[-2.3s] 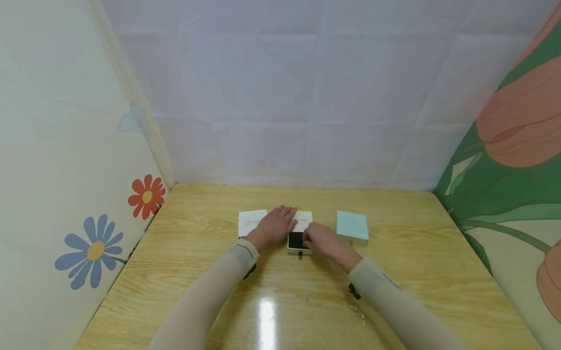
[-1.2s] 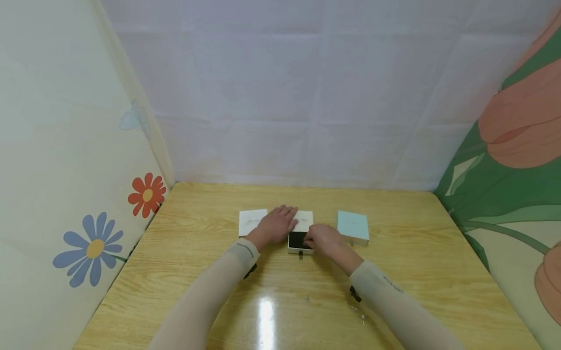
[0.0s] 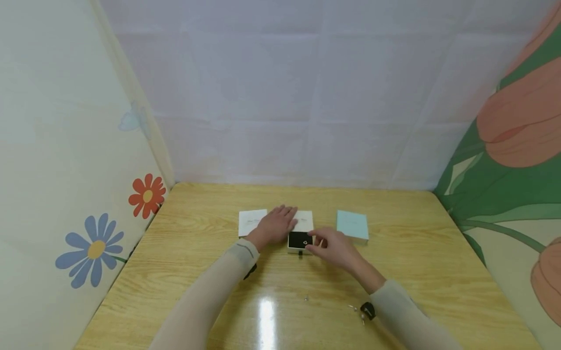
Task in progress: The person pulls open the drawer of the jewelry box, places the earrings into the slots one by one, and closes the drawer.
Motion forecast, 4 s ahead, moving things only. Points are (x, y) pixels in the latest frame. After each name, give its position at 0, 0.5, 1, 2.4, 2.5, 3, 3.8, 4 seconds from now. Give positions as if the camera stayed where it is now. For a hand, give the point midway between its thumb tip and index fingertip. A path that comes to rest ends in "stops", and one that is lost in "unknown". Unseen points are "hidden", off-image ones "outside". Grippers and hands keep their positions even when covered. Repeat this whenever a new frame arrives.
right hand: (311, 243) (310, 273) (310, 296) (310, 305) (309, 305) (309, 306) (308, 298) (307, 297)

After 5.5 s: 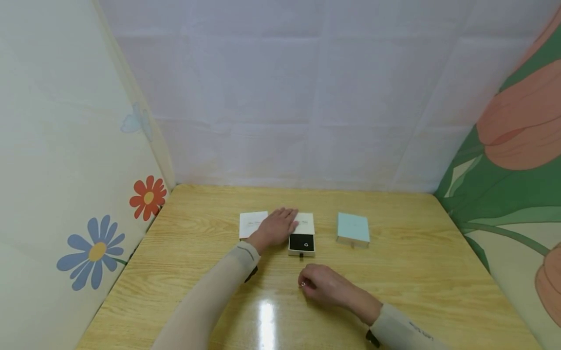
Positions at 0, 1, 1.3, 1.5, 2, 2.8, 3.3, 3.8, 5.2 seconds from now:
small silver stud earring: (302, 284) (300, 263) (301, 257) (301, 252) (300, 245) stops
right hand: (306, 292) (305, 269) (305, 263) (305, 258) (305, 249) stops

